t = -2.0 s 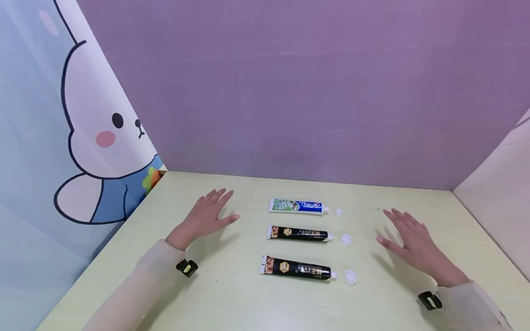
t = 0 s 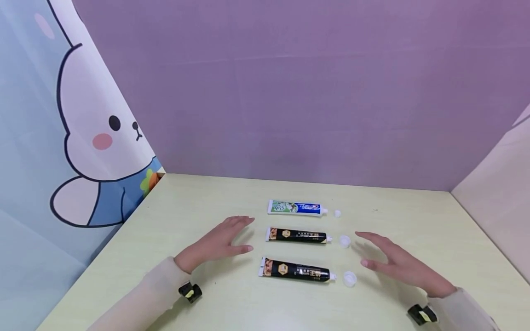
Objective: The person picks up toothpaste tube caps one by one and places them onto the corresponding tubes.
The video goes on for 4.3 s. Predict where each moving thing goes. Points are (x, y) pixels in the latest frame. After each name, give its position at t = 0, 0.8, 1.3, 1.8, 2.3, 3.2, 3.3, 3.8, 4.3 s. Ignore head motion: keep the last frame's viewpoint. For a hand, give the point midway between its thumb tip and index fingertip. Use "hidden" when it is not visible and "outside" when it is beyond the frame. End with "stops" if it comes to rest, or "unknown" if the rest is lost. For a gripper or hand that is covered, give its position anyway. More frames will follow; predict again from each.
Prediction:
left hand: (252, 233) (260, 249) (267, 262) (269, 268) (270, 271) stops
right hand: (358, 247) (354, 264) (351, 272) (351, 279) stops

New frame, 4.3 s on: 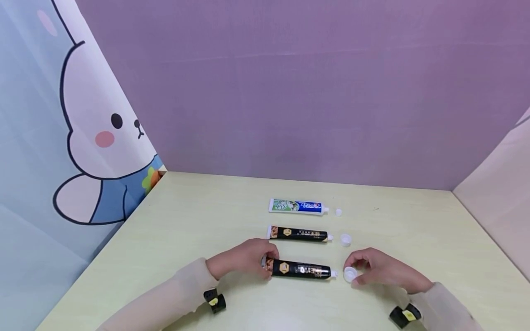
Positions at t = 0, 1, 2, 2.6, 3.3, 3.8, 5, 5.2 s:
black and gold toothpaste tube: (298, 270) (297, 269) (298, 264) (296, 263) (295, 251) (294, 243) stops
large white toothpaste cap: (350, 274) (351, 271) (350, 264) (348, 259) (349, 252) (347, 247) (340, 248) (339, 248)
left hand: (272, 271) (271, 273) (280, 270) (278, 267) (279, 255) (278, 248) stops
right hand: (348, 278) (351, 276) (349, 268) (347, 261) (348, 254) (347, 252) (337, 250) (336, 251)

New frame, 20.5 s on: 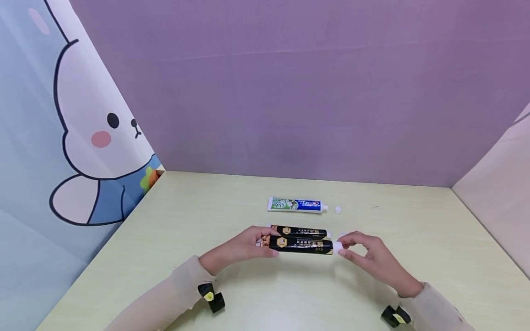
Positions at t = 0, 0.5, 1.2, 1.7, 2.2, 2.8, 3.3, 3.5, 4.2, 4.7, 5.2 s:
black and gold toothpaste tube: (296, 246) (296, 243) (293, 246) (292, 244) (294, 243) (295, 245) (294, 248) (294, 248) (296, 247) (298, 254) (299, 258)
large white toothpaste cap: (338, 247) (339, 247) (337, 250) (336, 246) (336, 245) (339, 249) (338, 251) (338, 252) (338, 252) (337, 260) (335, 267)
left hand: (279, 248) (280, 247) (278, 249) (278, 248) (279, 246) (279, 248) (278, 250) (278, 250) (280, 250) (281, 256) (281, 261)
right hand: (337, 251) (337, 251) (336, 254) (335, 250) (335, 249) (336, 253) (334, 254) (334, 255) (336, 253) (343, 246) (348, 237)

